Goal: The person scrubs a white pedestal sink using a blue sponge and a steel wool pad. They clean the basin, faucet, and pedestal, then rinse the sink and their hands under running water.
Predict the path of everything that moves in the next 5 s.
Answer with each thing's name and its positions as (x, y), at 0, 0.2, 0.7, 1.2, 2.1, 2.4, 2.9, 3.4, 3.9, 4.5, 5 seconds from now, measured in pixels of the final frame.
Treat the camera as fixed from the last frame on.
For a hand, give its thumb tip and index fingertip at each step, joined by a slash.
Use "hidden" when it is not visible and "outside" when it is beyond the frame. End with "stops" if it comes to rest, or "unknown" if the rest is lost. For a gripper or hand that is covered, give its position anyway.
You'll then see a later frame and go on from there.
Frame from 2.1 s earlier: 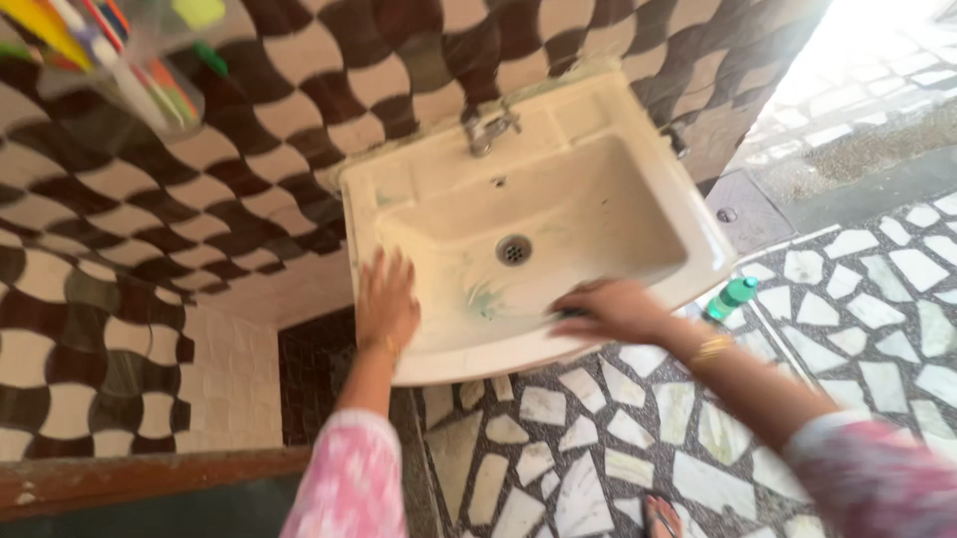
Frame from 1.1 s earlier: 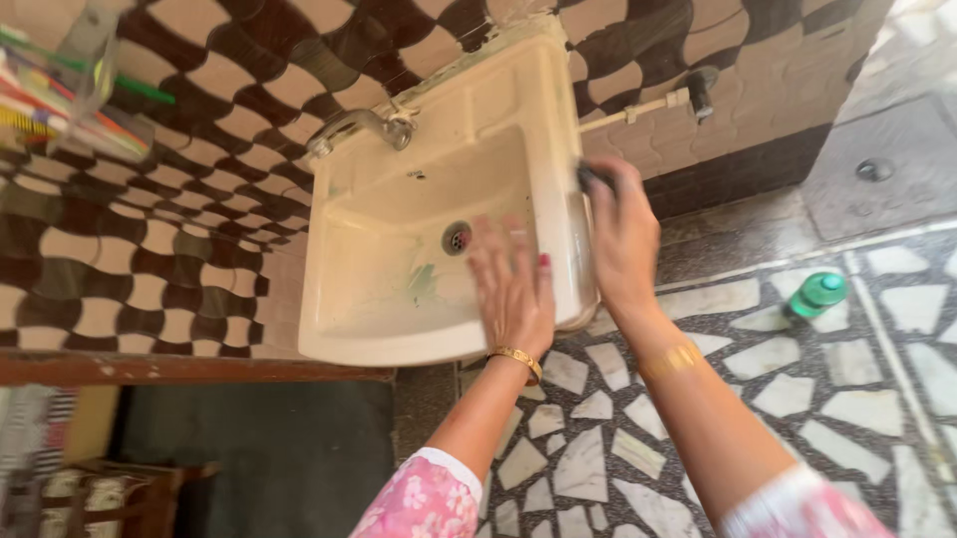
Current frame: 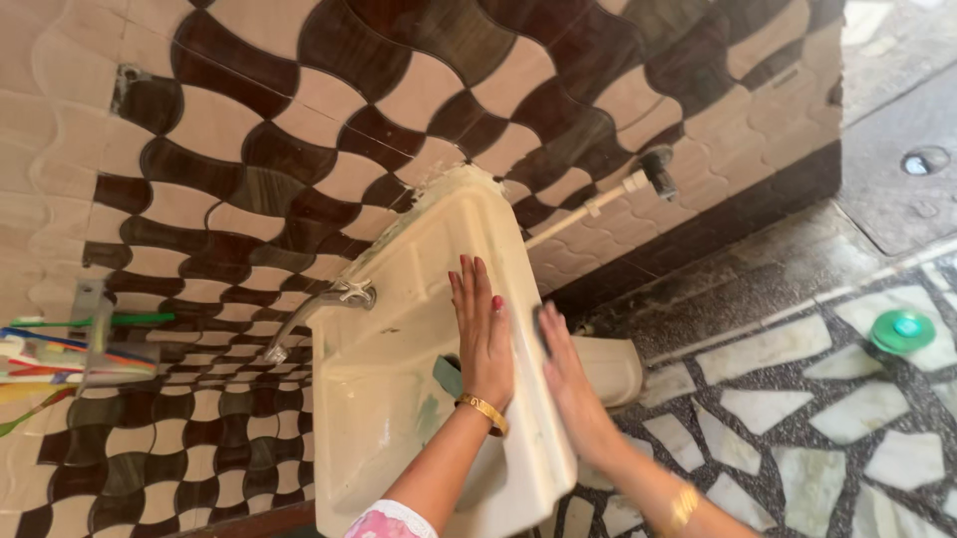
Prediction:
dark steel wool pad: (541, 321) (478, 233) (483, 222) hidden hidden hidden hidden (248, 500) (269, 468) (269, 477) (309, 340)
left hand: (496, 300)/(472, 258) (491, 296)/(465, 256) (483, 286)/(458, 247) (482, 288)/(457, 252) (301, 507)/(315, 499) (283, 491)/(303, 480) (283, 481)/(302, 460) (259, 478)/(270, 456) (262, 466)/(265, 436) (250, 443)/(264, 411) (289, 339)/(319, 326)
right hand: (540, 345)/(540, 294) (484, 272)/(487, 217) (491, 265)/(475, 229) (514, 451)/(498, 401) (297, 530)/(311, 516) (323, 523)/(325, 505) (306, 511)/(320, 498) (229, 529)/(220, 494) outside/(303, 494) outside/(300, 495) outside/(299, 500)

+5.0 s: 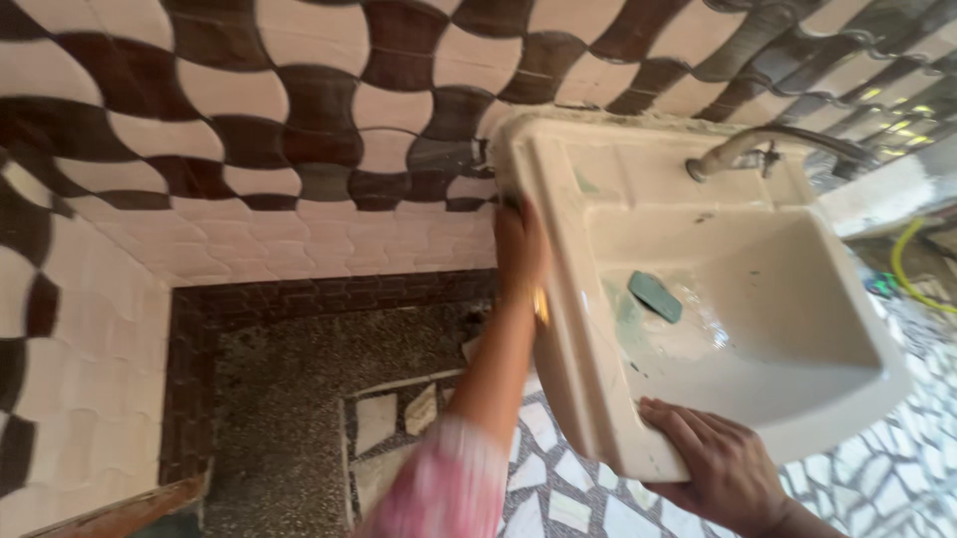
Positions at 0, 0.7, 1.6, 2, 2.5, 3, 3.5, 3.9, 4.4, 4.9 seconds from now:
dark steel wool pad: (513, 205) hidden (591, 379) (731, 397) (882, 416) (826, 475) (848, 424) (862, 391) (877, 357) (643, 407)
left hand: (525, 188)/(522, 196) (514, 155)/(517, 193) (615, 378)/(577, 335) (697, 422)/(675, 406) (720, 468)/(661, 412) (806, 436)/(782, 398) (792, 446)/(798, 401) (813, 420)/(767, 404) (776, 458)/(750, 402) (631, 409)/(617, 390)
right hand: (646, 477)/(649, 409) (643, 480)/(656, 409) (648, 453)/(658, 396) (740, 393)/(706, 364) (891, 412)/(871, 396) (853, 490)/(835, 460) (732, 448)/(685, 402) (809, 440)/(763, 411) (853, 366)/(883, 359) (648, 429)/(654, 412)

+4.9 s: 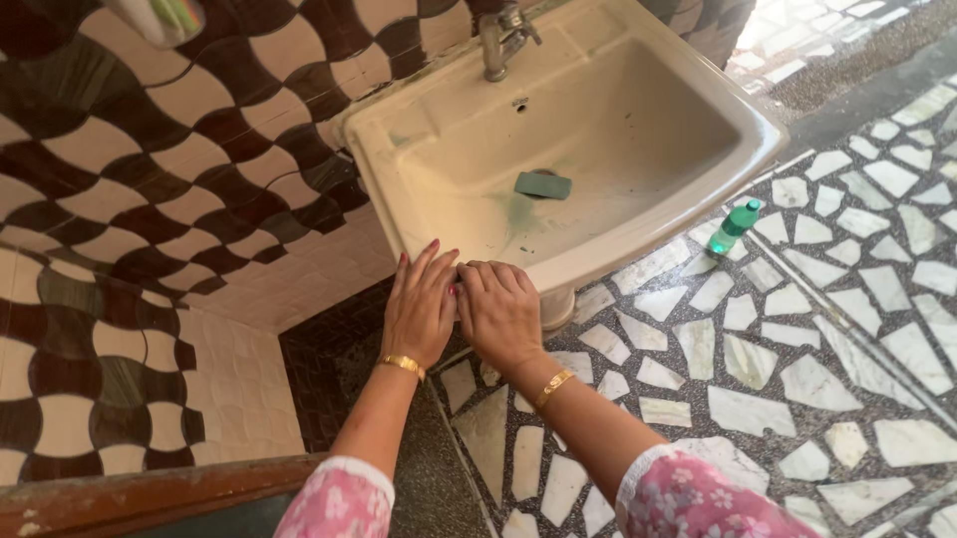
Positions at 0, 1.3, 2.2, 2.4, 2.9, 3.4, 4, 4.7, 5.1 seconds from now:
blue sponge: (543, 185) (558, 240) (465, 247) (560, 234) (497, 217) (612, 212) (558, 266) (688, 186) (503, 264)
dark steel wool pad: (461, 273) hidden hidden hidden hidden hidden (579, 266) (711, 179) (720, 178)
left hand: (457, 279)/(461, 271) (426, 219)/(374, 162) (421, 188)/(351, 143) (423, 185)/(349, 135) (429, 185)/(352, 138) (426, 215)/(404, 175) (550, 273)/(518, 279) (697, 215)/(691, 229) (509, 284)/(502, 287)
right hand: (470, 287)/(476, 273) (563, 250)/(529, 233) (486, 258)/(461, 230) (562, 240)/(525, 235) (509, 230)/(478, 201) (624, 219)/(608, 199) (559, 272)/(561, 242) (710, 184)/(707, 179) (509, 274)/(527, 273)

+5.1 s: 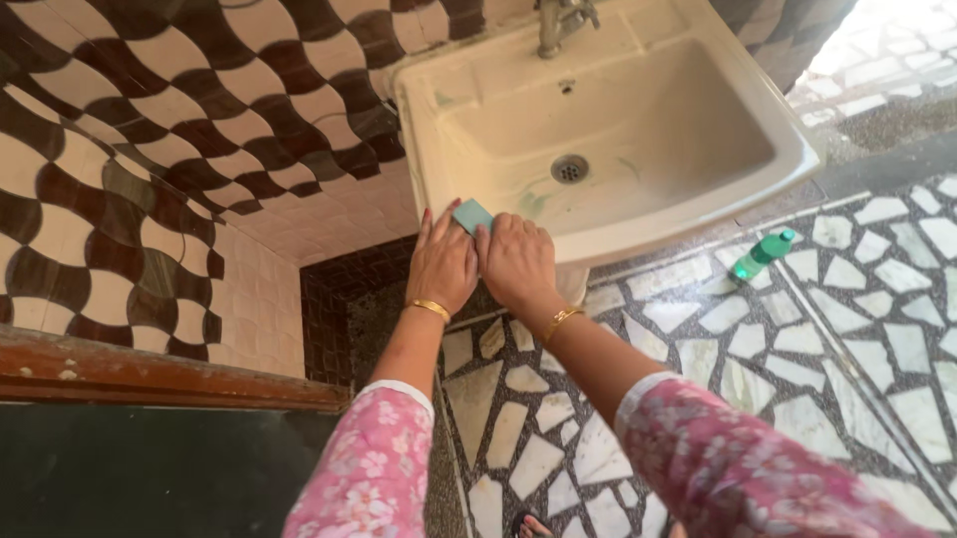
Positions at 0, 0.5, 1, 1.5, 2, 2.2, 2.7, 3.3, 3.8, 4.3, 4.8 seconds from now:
blue sponge: (474, 217) (689, 194) (562, 221) (545, 223) (626, 236) (518, 276) (598, 215) (546, 213) (584, 230) (536, 230) (536, 230)
dark steel wool pad: (712, 189) (722, 190) (693, 203) (671, 213) (654, 221) (529, 254) (600, 165) (542, 173) (596, 199) (535, 123) (439, 81)
left hand: (478, 240)/(475, 244) (683, 210)/(672, 230) (567, 245)/(557, 259) (538, 239)/(528, 252) (632, 228)/(621, 240) (512, 238)/(509, 250) (471, 224)/(441, 163) (461, 183)/(436, 138) (454, 166)/(430, 120) (454, 155)/(406, 103) (446, 135)/(389, 85)
right hand: (482, 232)/(502, 237) (716, 188)/(719, 187) (585, 236)/(595, 240) (560, 229)/(586, 228) (653, 206)/(644, 191) (564, 234)/(547, 216) (610, 207)/(590, 169) (557, 209)/(534, 176) (604, 219)/(579, 207) (540, 133)/(537, 132) (430, 113)/(430, 84)

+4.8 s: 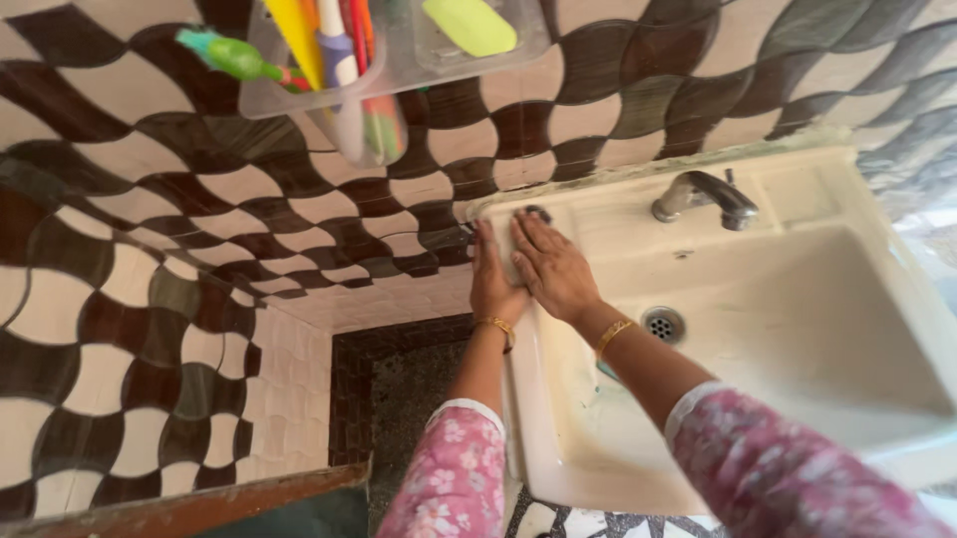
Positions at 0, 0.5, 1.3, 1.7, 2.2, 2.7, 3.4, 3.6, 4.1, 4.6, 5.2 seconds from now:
dark steel wool pad: (534, 218) (537, 215) (646, 233) (671, 226) (702, 218) (698, 164) (644, 165) (676, 166) (709, 248) (685, 207) (719, 222)
left hand: (535, 276)/(474, 214) (539, 278)/(471, 215) (534, 276)/(485, 219) (545, 280)/(499, 224) (592, 237)/(562, 226) (659, 201)/(645, 198) (633, 193)/(625, 199) (649, 188)/(646, 196) (628, 192)/(671, 185) (670, 153)/(683, 176) (679, 149)/(684, 181)
right hand: (522, 255)/(522, 218) (542, 245)/(537, 211) (673, 254)/(659, 225) (673, 225)/(681, 209) (723, 244)/(711, 225) (714, 165)/(695, 156) (662, 148)/(642, 166) (687, 148)/(675, 169) (704, 225)/(695, 240) (718, 198)/(685, 197) (745, 198)/(708, 215)

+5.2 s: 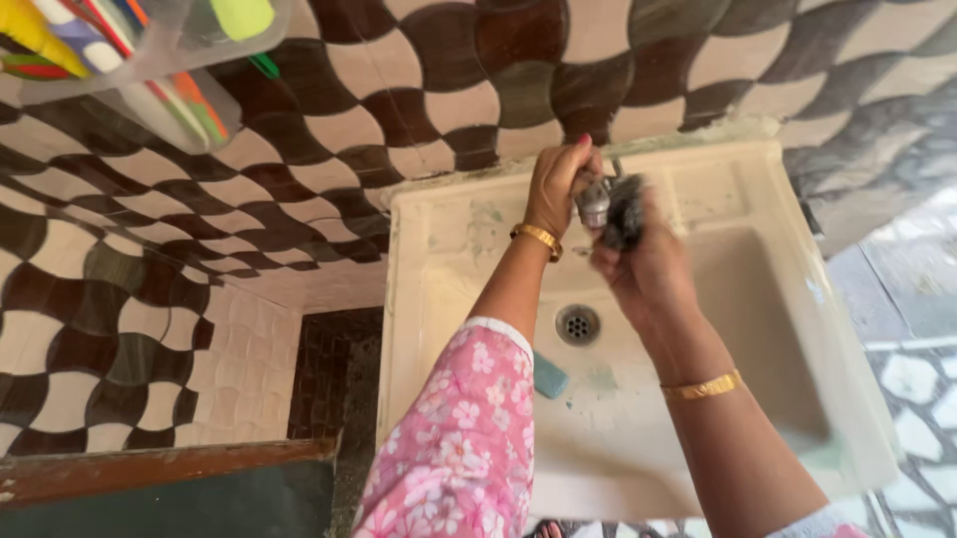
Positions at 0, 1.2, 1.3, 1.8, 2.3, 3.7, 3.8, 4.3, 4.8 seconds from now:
dark steel wool pad: (624, 214) (602, 247) (605, 248) (621, 233) (608, 231) (585, 234) (583, 231) (593, 232) (595, 232)
left hand: (587, 131)/(600, 167) (610, 169)/(606, 202) (609, 166)/(606, 201) (609, 168)/(601, 204) (602, 158)/(599, 197) (595, 167)/(596, 202) (594, 165)/(592, 202) (590, 160)/(591, 196) (598, 163)/(599, 199)
right hand: (652, 187)/(611, 206) (588, 238)/(600, 260) (609, 237)/(594, 270) (590, 241)/(609, 250) (644, 213)/(602, 246) (609, 212)/(569, 228) (609, 230)/(580, 235) (619, 234)/(568, 223) (627, 220)/(581, 225)

